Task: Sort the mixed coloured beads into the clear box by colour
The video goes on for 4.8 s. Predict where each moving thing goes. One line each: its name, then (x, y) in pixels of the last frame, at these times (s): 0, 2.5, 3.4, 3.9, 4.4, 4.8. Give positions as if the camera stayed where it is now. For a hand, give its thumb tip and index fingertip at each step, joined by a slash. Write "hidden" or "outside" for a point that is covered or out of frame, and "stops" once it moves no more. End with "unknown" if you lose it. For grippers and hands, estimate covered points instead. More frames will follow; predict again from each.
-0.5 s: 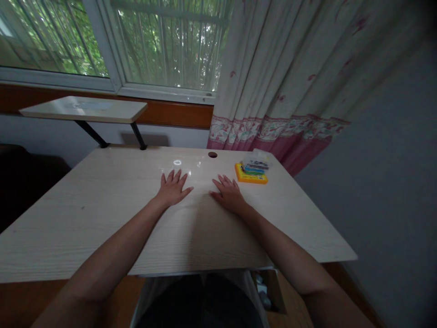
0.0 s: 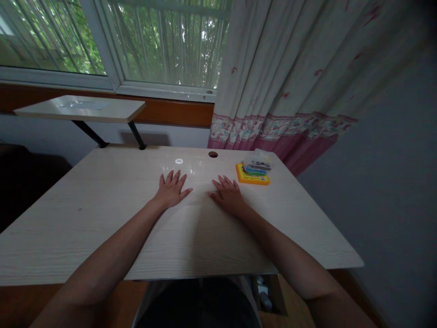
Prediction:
yellow plastic case: (253, 178) (247, 176) (226, 179) (205, 183) stops
small clear box for yellow beads: (261, 156) (255, 156) (233, 159) (214, 162) (187, 161) (156, 164)
clear box for brown beads: (258, 164) (254, 163) (230, 167) (212, 170) stops
clear box for blue beads: (256, 169) (252, 169) (229, 173) (211, 176) stops
clear box for green beads: (255, 173) (251, 172) (228, 177) (211, 180) stops
right hand: (210, 194)/(213, 181) (267, 171)/(266, 164) unknown

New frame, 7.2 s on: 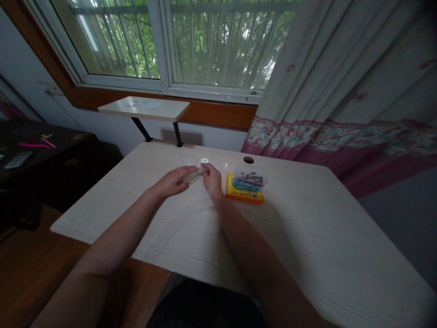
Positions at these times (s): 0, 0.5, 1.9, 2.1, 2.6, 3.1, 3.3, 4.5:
small clear box for yellow beads: (195, 174) (182, 163) (180, 164) (176, 160) stops
clear box for brown beads: (249, 178) (249, 178) (246, 171) (224, 168) (195, 169) (191, 168) (191, 168) (196, 175)
left hand: (187, 184)/(199, 170) (182, 169)/(177, 157) (187, 170)/(184, 154) (201, 185)/(198, 160) (193, 172)/(195, 165) (189, 166)/(194, 166) (190, 167)/(193, 167) (180, 165)/(197, 163)
right hand: (207, 172)/(201, 165) (202, 167)/(201, 159) (246, 175)/(243, 158) (227, 179)/(222, 157) (200, 173)/(192, 166) (193, 166)/(193, 167) (194, 167)/(195, 168) (217, 162)/(215, 171)

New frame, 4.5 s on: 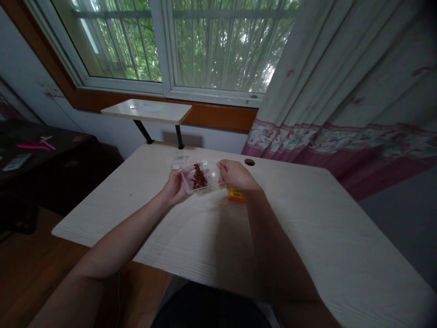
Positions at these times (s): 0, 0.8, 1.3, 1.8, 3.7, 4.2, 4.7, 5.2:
clear box for brown beads: (199, 178) (177, 168) (186, 172) (192, 170) (194, 169) (154, 155) (161, 164) (164, 167)
clear box for blue beads: (252, 187) (252, 187) (252, 187) (252, 187) (247, 182) (248, 172) (249, 168) (229, 175)
left hand: (183, 168)/(199, 165) (170, 163)/(170, 156) (181, 177)/(182, 160) (187, 183)/(189, 161) (189, 181)/(189, 159) (146, 151)/(143, 152) (157, 164)/(152, 159) (184, 171)/(178, 150)
right hand: (220, 165)/(217, 173) (241, 149)/(239, 142) (240, 152)/(237, 147) (240, 153)/(237, 148) (249, 191)/(245, 168) (249, 180)/(250, 162) (248, 176)/(249, 157) (228, 185)/(230, 162)

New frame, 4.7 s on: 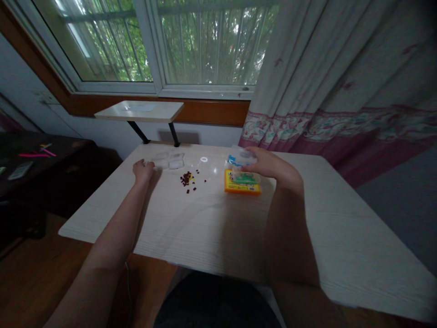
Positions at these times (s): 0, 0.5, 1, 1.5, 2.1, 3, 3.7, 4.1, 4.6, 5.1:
clear box for blue beads: (241, 159) (221, 167) (193, 171) (187, 169) (194, 169) (179, 167) (186, 168) (181, 163) (145, 151) (156, 155)
left hand: (154, 163)/(149, 159) (179, 167)/(172, 147) (189, 173)/(191, 168) (186, 166)/(189, 168) (183, 169)/(189, 164) (177, 169)/(174, 153) (183, 180)/(186, 157) (181, 176)/(179, 153) (137, 149)/(135, 142) (154, 161)/(148, 152)
right hand: (241, 168)/(242, 149) (221, 177)/(223, 155) (196, 178)/(195, 170) (190, 170)/(192, 169) (204, 151)/(203, 154) (248, 140)/(247, 151) (252, 145)/(250, 152) (252, 147)/(249, 152) (245, 181)/(240, 163) (244, 184)/(241, 167)

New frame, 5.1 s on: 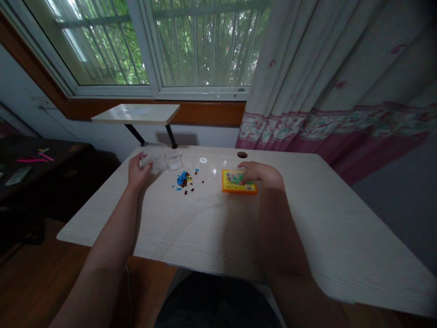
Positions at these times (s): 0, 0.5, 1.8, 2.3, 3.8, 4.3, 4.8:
clear box for green beads: (238, 176) (237, 174) (186, 169) (183, 172) (175, 168) (179, 168) (179, 166)
left hand: (152, 163)/(146, 155) (158, 165)/(151, 162) (184, 170)/(189, 167) (182, 167)/(187, 170) (171, 166)/(172, 157) (177, 174)/(175, 156) (180, 178)/(179, 157)
right hand: (242, 184)/(238, 167) (239, 181)/(239, 164) (187, 173)/(183, 166) (189, 171)/(189, 171) (231, 153)/(226, 153) (228, 157)/(225, 156) (228, 157)/(225, 157)

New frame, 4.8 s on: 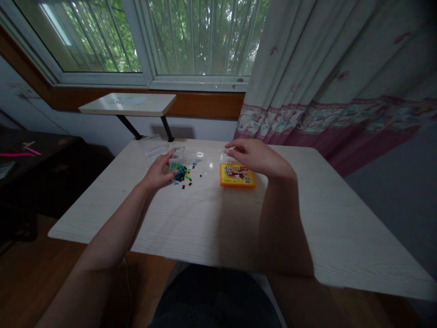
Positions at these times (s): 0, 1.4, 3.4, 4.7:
yellow plastic case: (237, 176) (235, 176) hidden (192, 177)
clear box for green beads: (175, 160) (157, 146) (146, 148) (149, 147)
left hand: (177, 173)/(176, 150) (149, 149)/(150, 145) (146, 149)/(133, 142) (177, 165)/(190, 160)
right hand: (227, 150)/(223, 150) (234, 185)/(229, 168) unknown

